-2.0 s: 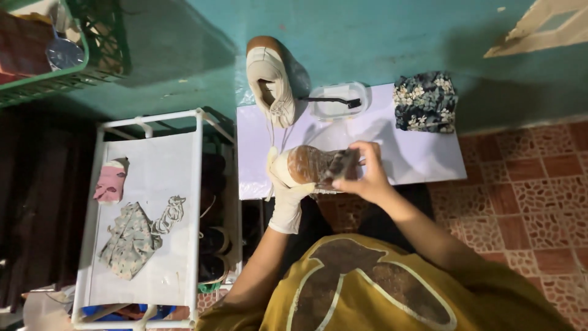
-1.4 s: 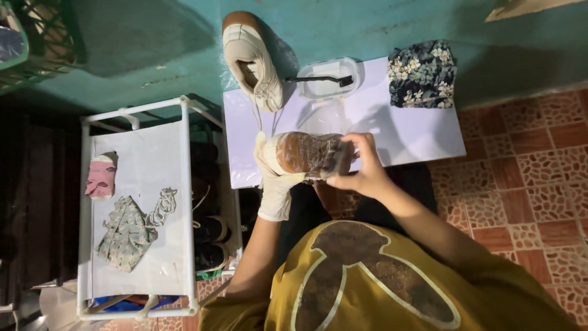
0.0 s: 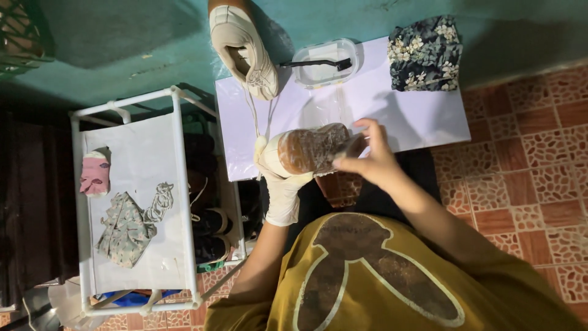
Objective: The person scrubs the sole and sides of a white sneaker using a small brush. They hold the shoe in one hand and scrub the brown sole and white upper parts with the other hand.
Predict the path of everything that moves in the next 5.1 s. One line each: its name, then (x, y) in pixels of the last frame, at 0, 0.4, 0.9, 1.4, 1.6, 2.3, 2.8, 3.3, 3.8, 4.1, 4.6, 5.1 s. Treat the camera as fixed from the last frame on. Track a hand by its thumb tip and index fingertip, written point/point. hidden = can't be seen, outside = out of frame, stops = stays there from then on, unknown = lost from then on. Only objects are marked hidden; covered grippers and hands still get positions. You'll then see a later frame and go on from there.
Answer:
left hand: (316, 173)/(260, 140) (318, 174)/(261, 144) (309, 181)/(255, 150) (309, 178)/(252, 151) (317, 178)/(258, 148) (316, 182)/(257, 149) (310, 180)/(254, 150) (313, 182)/(255, 153) (319, 184)/(264, 149) (317, 182)/(265, 151) (317, 181)/(274, 148) (315, 180)/(261, 149)
right hand: (337, 163)/(358, 123) (334, 167)/(352, 127) (339, 170)/(360, 130) (349, 166)/(367, 129) (337, 180)/(356, 134) (349, 159)/(370, 122) (349, 166)/(368, 126) (335, 166)/(353, 121) (332, 171)/(345, 123) (330, 159)/(347, 117) (327, 160)/(342, 117) (335, 173)/(348, 128)

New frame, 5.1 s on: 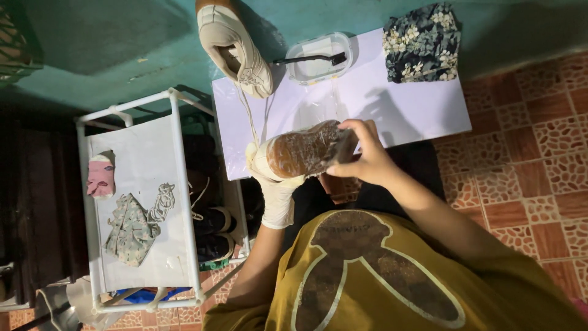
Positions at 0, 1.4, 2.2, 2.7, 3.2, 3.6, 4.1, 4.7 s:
small block scrub brush: (343, 148) (335, 152) (337, 146) (349, 141) (343, 142) (346, 132) (351, 138) (351, 153)
left hand: (309, 177)/(254, 147) (312, 177)/(257, 145) (305, 180)/(253, 146) (308, 180)/(261, 145) (312, 182)/(261, 144) (310, 179)/(260, 140) (311, 178)/(262, 138) (306, 180)/(251, 144)
right hand: (330, 170)/(342, 123) (328, 168)/(329, 136) (327, 164)/(337, 137) (343, 158)/(355, 132) (332, 156)/(352, 121) (338, 144)/(356, 112) (343, 151)/(358, 119) (341, 167)/(356, 128)

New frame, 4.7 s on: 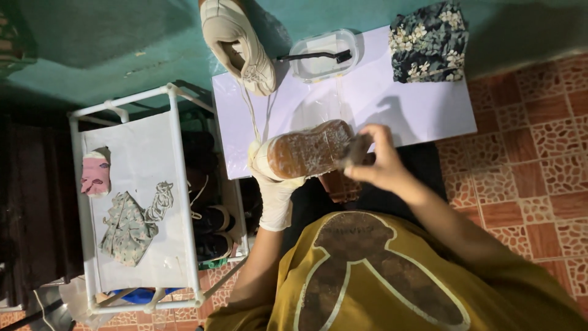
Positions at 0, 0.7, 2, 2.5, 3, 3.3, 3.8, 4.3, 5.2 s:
small block scrub brush: (356, 154) (347, 155) (347, 175) (343, 151) (353, 143) (354, 150) (347, 147) (352, 152) (360, 144)
left hand: (311, 181)/(254, 144) (287, 185)/(242, 160) (286, 195)/(246, 155) (290, 189)/(251, 151) (292, 188)/(253, 149) (293, 187)/(255, 149) (296, 188)/(258, 149) (296, 188)/(260, 150) (300, 188)/(266, 152)
right hand: (346, 169)/(362, 129) (342, 175)/(352, 138) (344, 199)/(349, 157) (335, 170)/(351, 132) (344, 164)/(360, 124) (347, 170)/(363, 132) (339, 163)/(357, 124) (342, 177)/(355, 132) (347, 162)/(368, 125)

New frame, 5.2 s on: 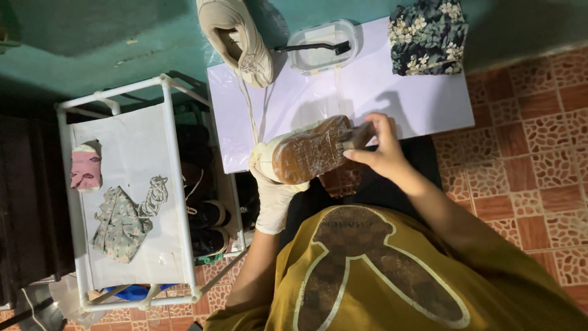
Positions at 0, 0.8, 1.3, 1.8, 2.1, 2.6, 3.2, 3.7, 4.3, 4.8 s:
white sneaker with brown sole: (307, 151) (308, 150) (307, 149) (304, 150) (300, 147) stops
small block scrub brush: (359, 137) (353, 125) (353, 117) (348, 122) (349, 126) (346, 134) (349, 127) (346, 145) (363, 138) (356, 129)
left hand: (299, 182)/(263, 145) (303, 175)/(269, 139) (302, 171)/(268, 135) (300, 169)/(265, 134) (291, 164)/(258, 130) (286, 161)/(254, 128) (286, 161)/(254, 128) (287, 165)/(256, 132) (248, 136)/(261, 139) (283, 169)/(252, 134)
right hand: (347, 155)/(367, 118) (342, 137)/(366, 101) (340, 131)/(362, 89) (342, 148)/(351, 99) (348, 157)/(352, 106) (347, 163)/(345, 115) (352, 157)/(347, 108) (350, 172)/(343, 123) (360, 165)/(368, 117) (356, 157)/(354, 109)

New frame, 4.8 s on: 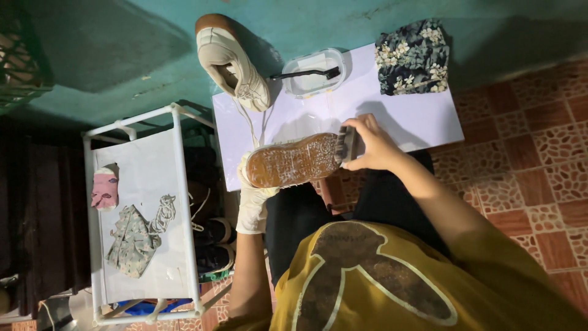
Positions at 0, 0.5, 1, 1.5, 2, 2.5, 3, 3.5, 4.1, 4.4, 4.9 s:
small block scrub brush: (346, 144) (343, 151) (344, 161) (344, 139) (355, 129) (345, 145) (345, 151) (340, 156) (339, 151) (338, 153) (339, 142)
left hand: (281, 184)/(252, 152) (279, 185)/(249, 153) (281, 185)/(248, 155) (285, 195)/(252, 164) (280, 206)/(248, 174) (285, 198)/(252, 165) (283, 191)/(251, 157) (280, 189)/(255, 161) (278, 187)/(254, 160) unknown
right hand: (347, 171)/(344, 125) (347, 180)/(338, 134) (348, 190)/(336, 143) (337, 164)/(345, 114) (346, 146)/(367, 104) (338, 168)/(346, 125) (341, 174)/(345, 130) (339, 183)/(332, 137) (340, 180)/(331, 134) (342, 181)/(331, 138) (339, 166)/(332, 124)

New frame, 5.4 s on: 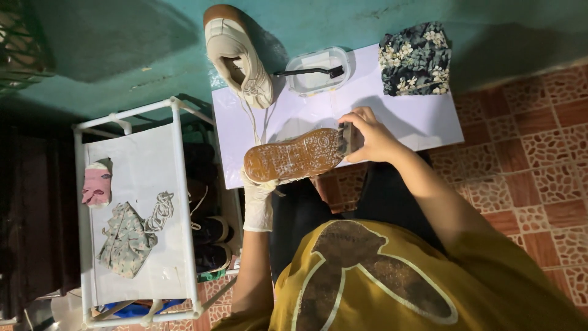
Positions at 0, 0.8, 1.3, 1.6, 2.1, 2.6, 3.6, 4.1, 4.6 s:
white sneaker with brown sole: hidden (296, 157) (295, 159) (296, 158) (299, 160) (300, 159) (293, 153) (297, 154) (307, 169)
small block scrub brush: (346, 139) (348, 155) (351, 156) (352, 155) (355, 146) (353, 134) (347, 152) (344, 161) (352, 155)
right hand: (348, 164)/(340, 122) (348, 179)/(345, 139) (351, 182)/(348, 140) (356, 181)/(344, 139) (359, 171)/(348, 130) (357, 158)/(346, 116) (342, 175)/(345, 134) (336, 179)/(345, 139) (342, 161)/(344, 140)

